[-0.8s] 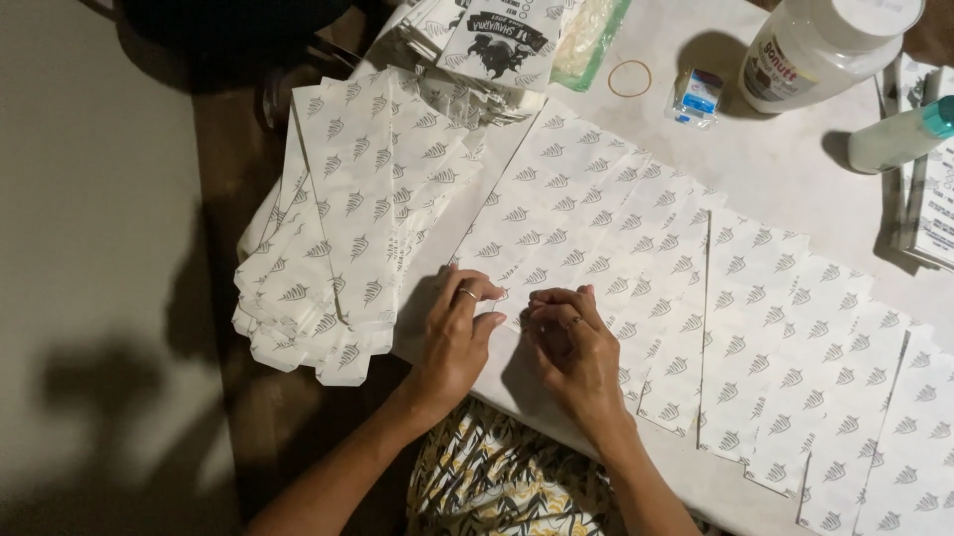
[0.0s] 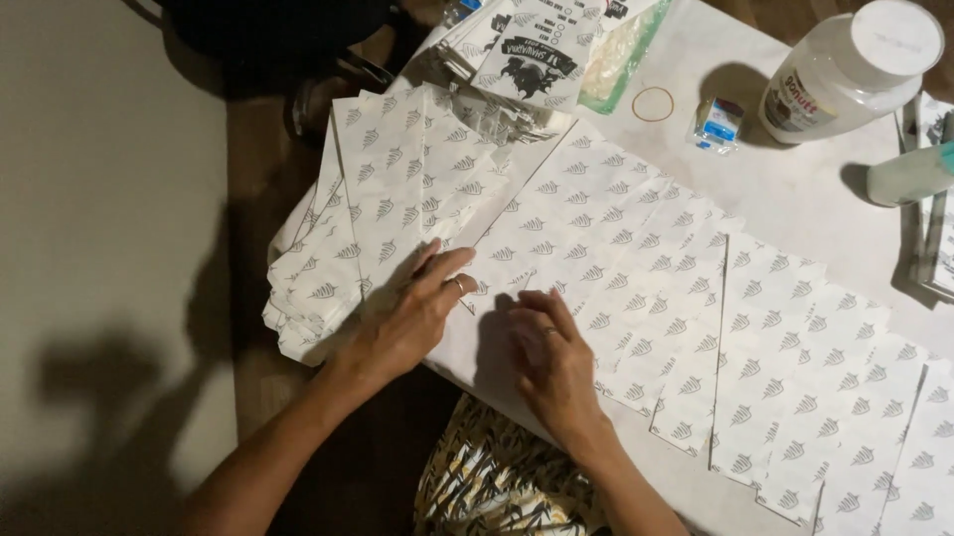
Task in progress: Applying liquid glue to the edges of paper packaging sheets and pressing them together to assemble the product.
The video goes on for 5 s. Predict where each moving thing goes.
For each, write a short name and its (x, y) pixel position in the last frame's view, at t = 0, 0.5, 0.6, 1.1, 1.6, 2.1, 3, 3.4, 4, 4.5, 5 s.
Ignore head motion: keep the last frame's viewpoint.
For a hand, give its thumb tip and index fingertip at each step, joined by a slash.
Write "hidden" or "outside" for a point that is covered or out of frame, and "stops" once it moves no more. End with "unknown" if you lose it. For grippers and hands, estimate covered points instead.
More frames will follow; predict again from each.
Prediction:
left hand: (448, 297)/(461, 287) (461, 301)/(467, 274) (463, 303)/(464, 279) (466, 303)/(467, 295) (463, 299)/(465, 295) (470, 293)/(458, 293) (472, 297)/(461, 291) (470, 294)/(465, 272) (486, 309)/(462, 277) (464, 290)/(460, 275) (476, 298)/(458, 279)
right hand: (510, 342)/(501, 332) (480, 320)/(478, 314) (485, 316)/(482, 313) (497, 323)/(493, 317) (500, 316)/(489, 313) (498, 311)/(495, 312) (493, 309)/(498, 312) (487, 297)/(500, 295) (502, 308)/(505, 303) (498, 303)/(504, 301) (495, 304)/(503, 298)

